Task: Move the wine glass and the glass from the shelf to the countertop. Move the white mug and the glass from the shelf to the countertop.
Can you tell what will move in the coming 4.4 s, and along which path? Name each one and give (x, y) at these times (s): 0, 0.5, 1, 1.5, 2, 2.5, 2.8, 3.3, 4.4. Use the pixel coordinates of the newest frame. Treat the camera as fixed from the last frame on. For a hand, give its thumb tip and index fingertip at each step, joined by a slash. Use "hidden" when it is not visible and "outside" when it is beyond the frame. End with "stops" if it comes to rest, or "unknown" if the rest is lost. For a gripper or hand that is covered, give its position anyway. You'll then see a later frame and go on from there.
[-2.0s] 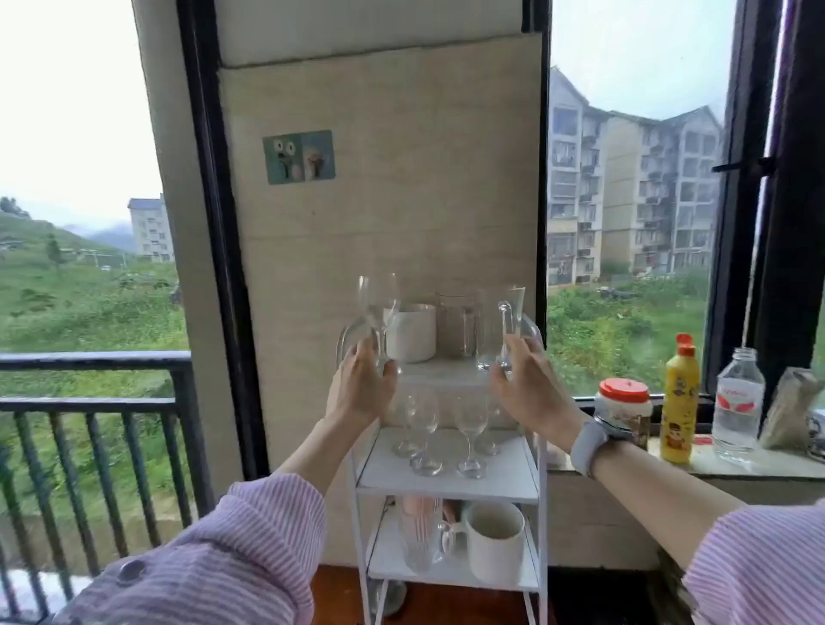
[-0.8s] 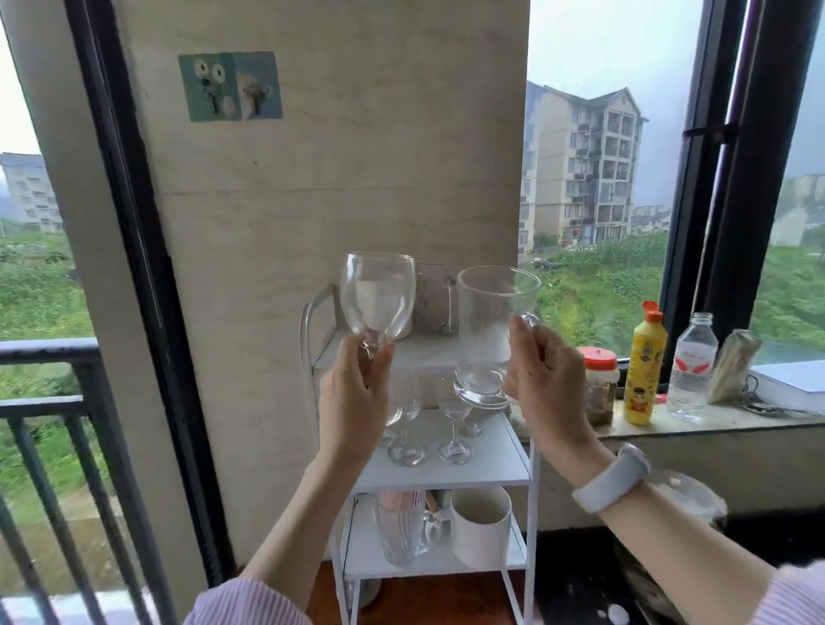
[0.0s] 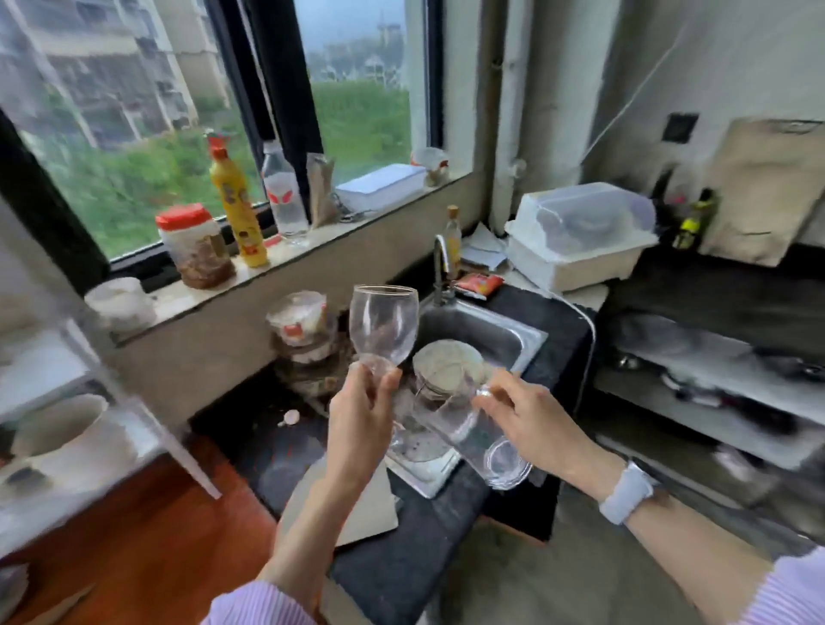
large wine glass: (383, 339) (709, 327) (819, 262) outside outside outside outside outside hidden
tall clear glass mug: (469, 428) (779, 438) outside outside outside outside outside outside hidden
left hand: (391, 367)/(376, 392) (722, 351)/(702, 368) outside/(816, 285) outside outside outside outside outside (660, 368)/(630, 363)
right hand: (470, 397)/(486, 406) (807, 402)/(818, 419) outside outside outside outside outside outside (675, 327)/(651, 326)

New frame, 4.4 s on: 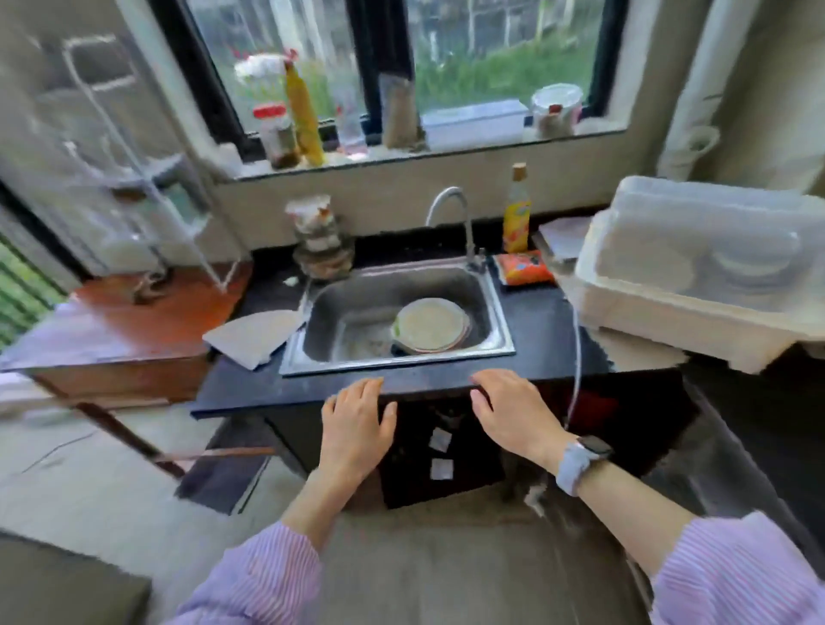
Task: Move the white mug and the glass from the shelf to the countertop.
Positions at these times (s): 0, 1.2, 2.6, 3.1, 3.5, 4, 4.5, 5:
white ceramic mug: hidden outside outside (24, 167) (191, 263) (499, 483) outside hidden
patterned glass mug: hidden outside outside (25, 161) (170, 282) (482, 622) hidden hidden
left hand: (402, 400)/(390, 376) outside outside (38, 184)/(28, 196) (190, 278)/(182, 290) (485, 486)/(458, 485) outside outside
right hand: (483, 389)/(479, 374) (11, 92)/(13, 80) outside (61, 169)/(59, 196) (202, 295)/(182, 332) outside outside unknown

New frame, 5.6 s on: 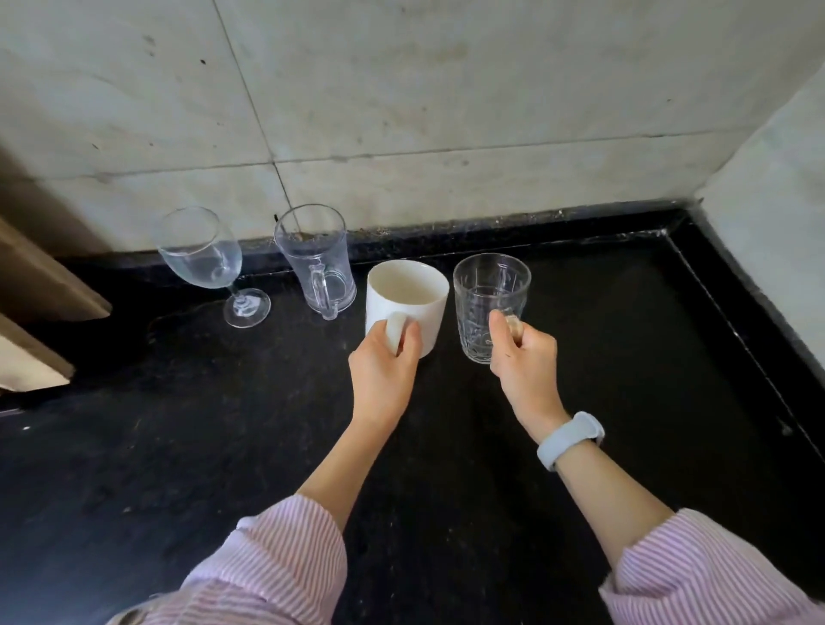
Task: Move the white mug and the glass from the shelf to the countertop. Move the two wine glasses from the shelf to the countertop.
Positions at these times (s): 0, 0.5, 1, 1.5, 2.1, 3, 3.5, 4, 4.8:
white ceramic mug: (407, 304) (387, 261) (390, 261) (392, 268) stops
patterned glass mug: (490, 305) (471, 261) (470, 249) stops
left hand: (411, 320)/(409, 341) (400, 288)/(410, 307) (418, 295)/(406, 315) (323, 431)/(298, 390) unknown
right hand: (491, 311)/(511, 357) (468, 275)/(475, 309) (453, 277)/(451, 283) (407, 406)/(413, 363) unknown

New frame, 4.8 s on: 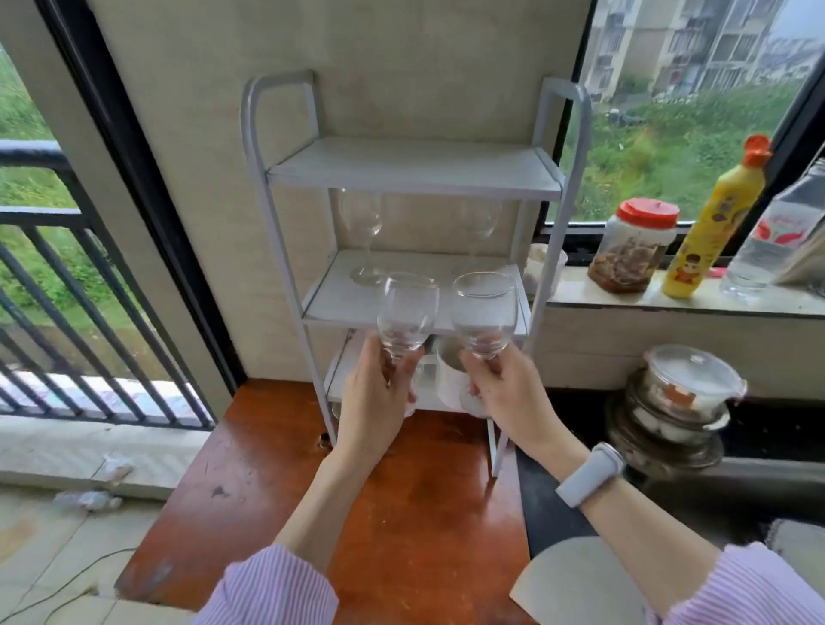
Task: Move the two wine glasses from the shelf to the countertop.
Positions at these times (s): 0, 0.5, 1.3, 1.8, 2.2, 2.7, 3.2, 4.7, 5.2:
small wine glass: (406, 325) (591, 501) hidden hidden hidden hidden hidden hidden hidden
small wine glass: (485, 325) (660, 545) hidden hidden hidden hidden hidden hidden hidden
left hand: (416, 352)/(410, 352) (596, 536)/(590, 538) unknown
right hand: (461, 353)/(461, 362) (641, 567)/(660, 596) unknown

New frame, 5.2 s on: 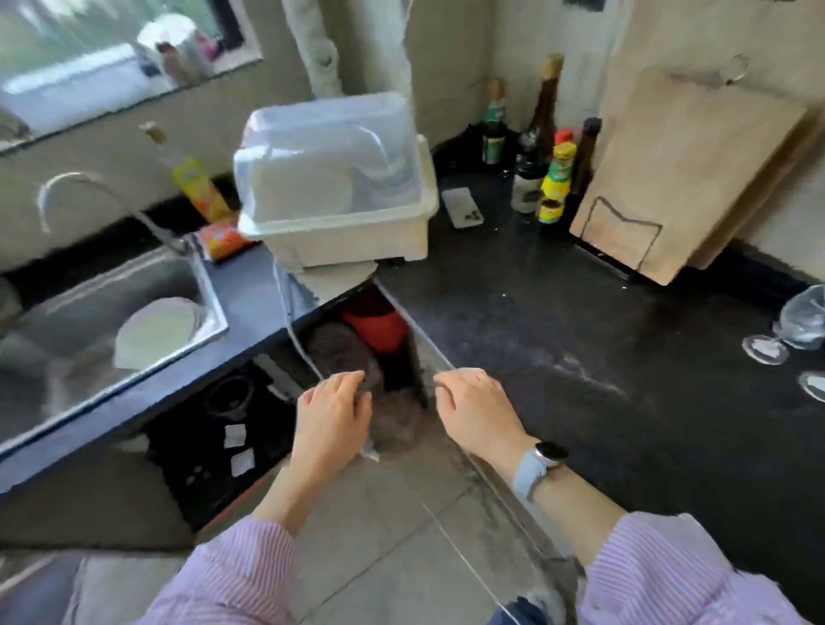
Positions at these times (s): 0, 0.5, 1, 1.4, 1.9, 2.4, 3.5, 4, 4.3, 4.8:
small wine glass: hidden hidden outside outside outside outside outside outside outside (296, 474)
small wine glass: hidden hidden hidden hidden outside outside outside outside outside (274, 611)
left hand: (367, 395)/(363, 374) outside outside outside outside outside outside outside outside (296, 520)/(297, 491)
right hand: (440, 384)/(432, 372) outside outside outside outside outside outside outside outside (291, 574)/(334, 580)

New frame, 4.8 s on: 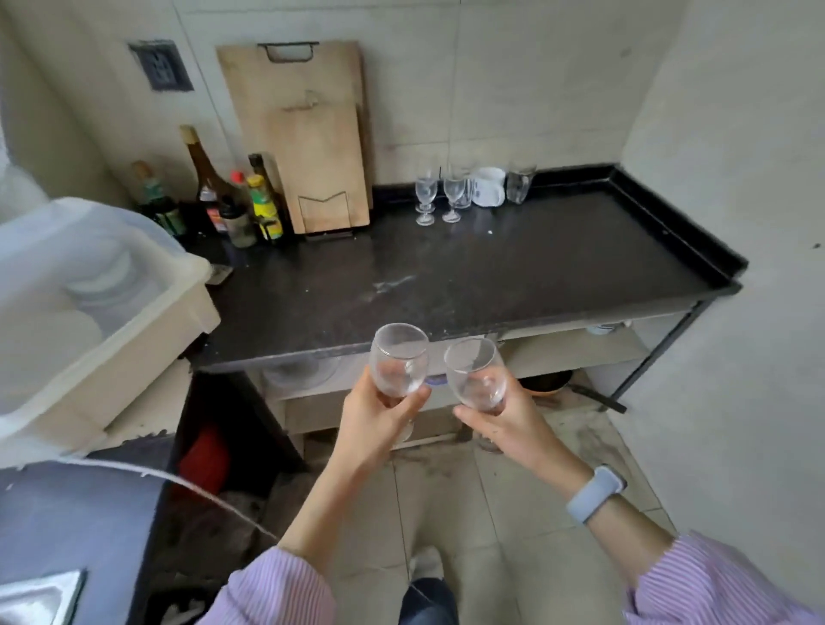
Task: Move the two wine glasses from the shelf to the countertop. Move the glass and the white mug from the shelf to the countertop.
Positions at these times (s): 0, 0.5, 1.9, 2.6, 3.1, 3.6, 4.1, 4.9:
small wine glass: (400, 367) (430, 253) (482, 196) (476, 196) (476, 196) hidden hidden hidden
small wine glass: (477, 380) (489, 263) (512, 191) (513, 190) hidden hidden hidden hidden
left hand: (426, 384)/(407, 378) (443, 262)/(431, 259) (492, 203)/(482, 199) (466, 226)/(458, 220) (329, 272)/(307, 266) outside unknown
right hand: (453, 405)/(466, 378) (473, 288)/(486, 273) (498, 204)/(507, 202) (490, 220)/(493, 219) (358, 251)/(346, 246) outside unknown

